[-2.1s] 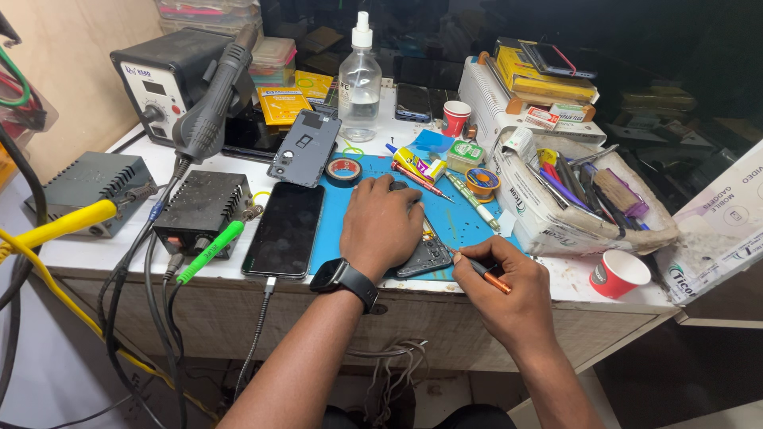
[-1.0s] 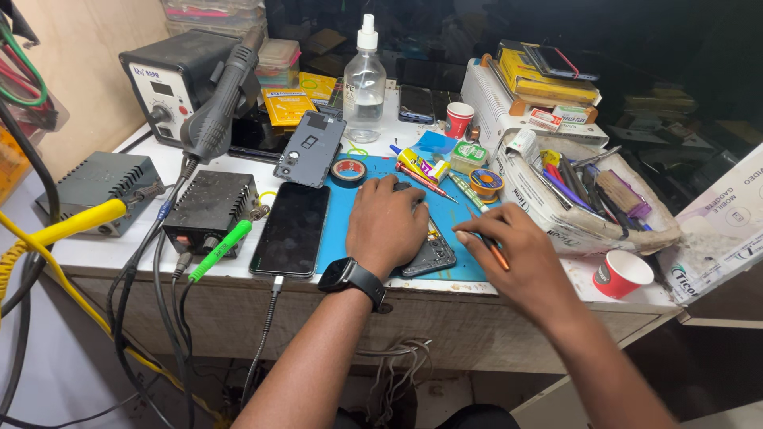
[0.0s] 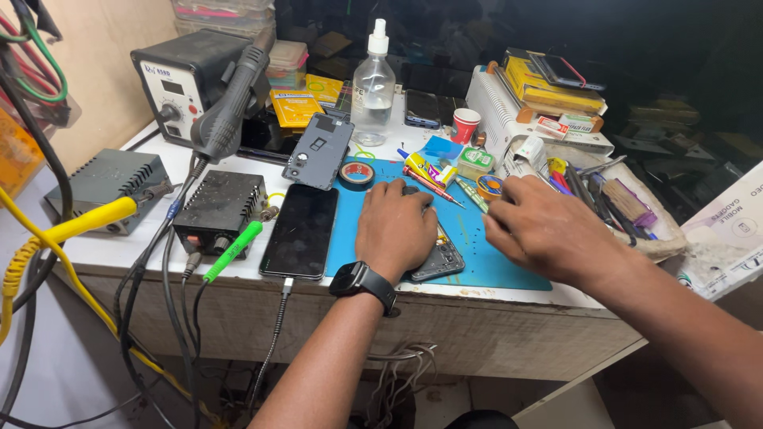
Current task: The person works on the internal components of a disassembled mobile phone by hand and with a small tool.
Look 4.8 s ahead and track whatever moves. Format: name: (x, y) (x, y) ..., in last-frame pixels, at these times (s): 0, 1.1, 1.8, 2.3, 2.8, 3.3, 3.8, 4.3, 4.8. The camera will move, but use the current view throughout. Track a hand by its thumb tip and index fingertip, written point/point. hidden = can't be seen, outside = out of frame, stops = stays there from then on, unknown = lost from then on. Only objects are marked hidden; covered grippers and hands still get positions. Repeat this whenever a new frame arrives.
small orange-handled screwdriver: hidden (495, 248) (481, 246) (477, 249) (482, 250) (476, 244) (476, 246) (467, 244) (470, 247)
right hand: (485, 226)/(498, 220) (470, 235)/(472, 240) (459, 232)/(464, 234) (455, 233)/(461, 239) (460, 234)/(468, 239) (454, 230)/(461, 234) (455, 230)/(461, 234) (447, 227)/(455, 229) (451, 232)/(460, 229)

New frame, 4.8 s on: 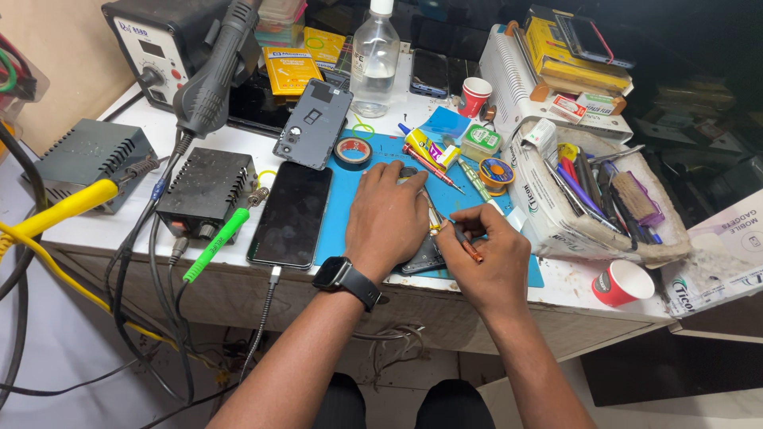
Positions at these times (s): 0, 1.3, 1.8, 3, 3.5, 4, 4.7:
small orange-handled screwdriver: (464, 242) (458, 239) (484, 223) (509, 222) (480, 253) (457, 249) (456, 252)
right hand: (446, 225)/(456, 222) (442, 220)/(449, 225) (460, 202)/(456, 193) (485, 196)/(479, 192) (455, 235)/(460, 238) (437, 232)/(451, 235) (437, 234)/(451, 237)

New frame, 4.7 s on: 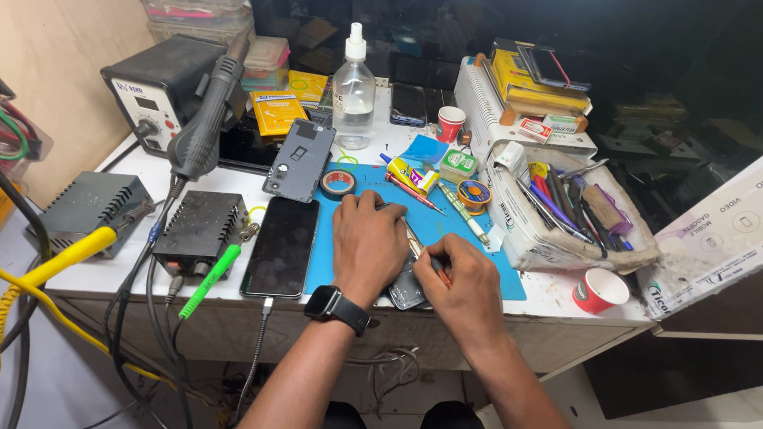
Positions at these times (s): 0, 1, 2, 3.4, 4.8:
small orange-handled screwdriver: (440, 271) (450, 264) (447, 258) (488, 249) (501, 251)
left hand: (399, 222)/(404, 208) (398, 224)/(402, 211) (399, 221)/(402, 210) (387, 201)/(386, 202) (436, 248)/(449, 215)
right hand: (421, 255)/(434, 257) (431, 253)/(436, 250) (428, 246)/(431, 241) (472, 230)/(467, 227) (486, 226)/(473, 224)

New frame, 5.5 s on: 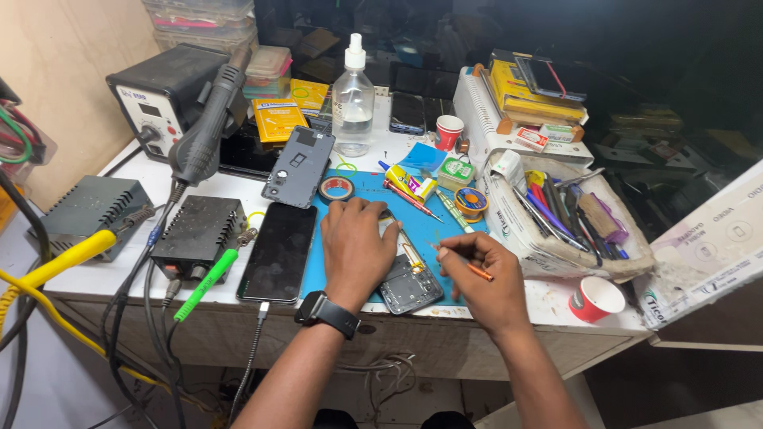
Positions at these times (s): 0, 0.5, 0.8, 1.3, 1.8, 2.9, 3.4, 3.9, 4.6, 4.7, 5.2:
small orange-handled screwdriver: (470, 265) (473, 290) (471, 288) (473, 289) (474, 288) (483, 289) (482, 288) (482, 288) (474, 294) (470, 292) (454, 296)
left hand: (397, 226)/(384, 208) (396, 223)/(385, 208) (395, 224)/(385, 209) (395, 224)/(385, 209) (395, 224)/(389, 211) (415, 268)/(414, 265) (410, 253)/(412, 251) (430, 267)/(414, 266) (415, 236)/(410, 242) (412, 234)/(411, 246) (410, 249)/(411, 243)
right hand: (442, 255)/(441, 249) (444, 279)/(446, 278) (442, 275)/(442, 276) (443, 274)/(443, 276) (444, 272)/(445, 274) (456, 272)/(455, 275) (455, 274)/(454, 277) (455, 273)/(456, 275) (446, 282)/(448, 282) (443, 282)/(446, 283) (433, 282)/(442, 282)

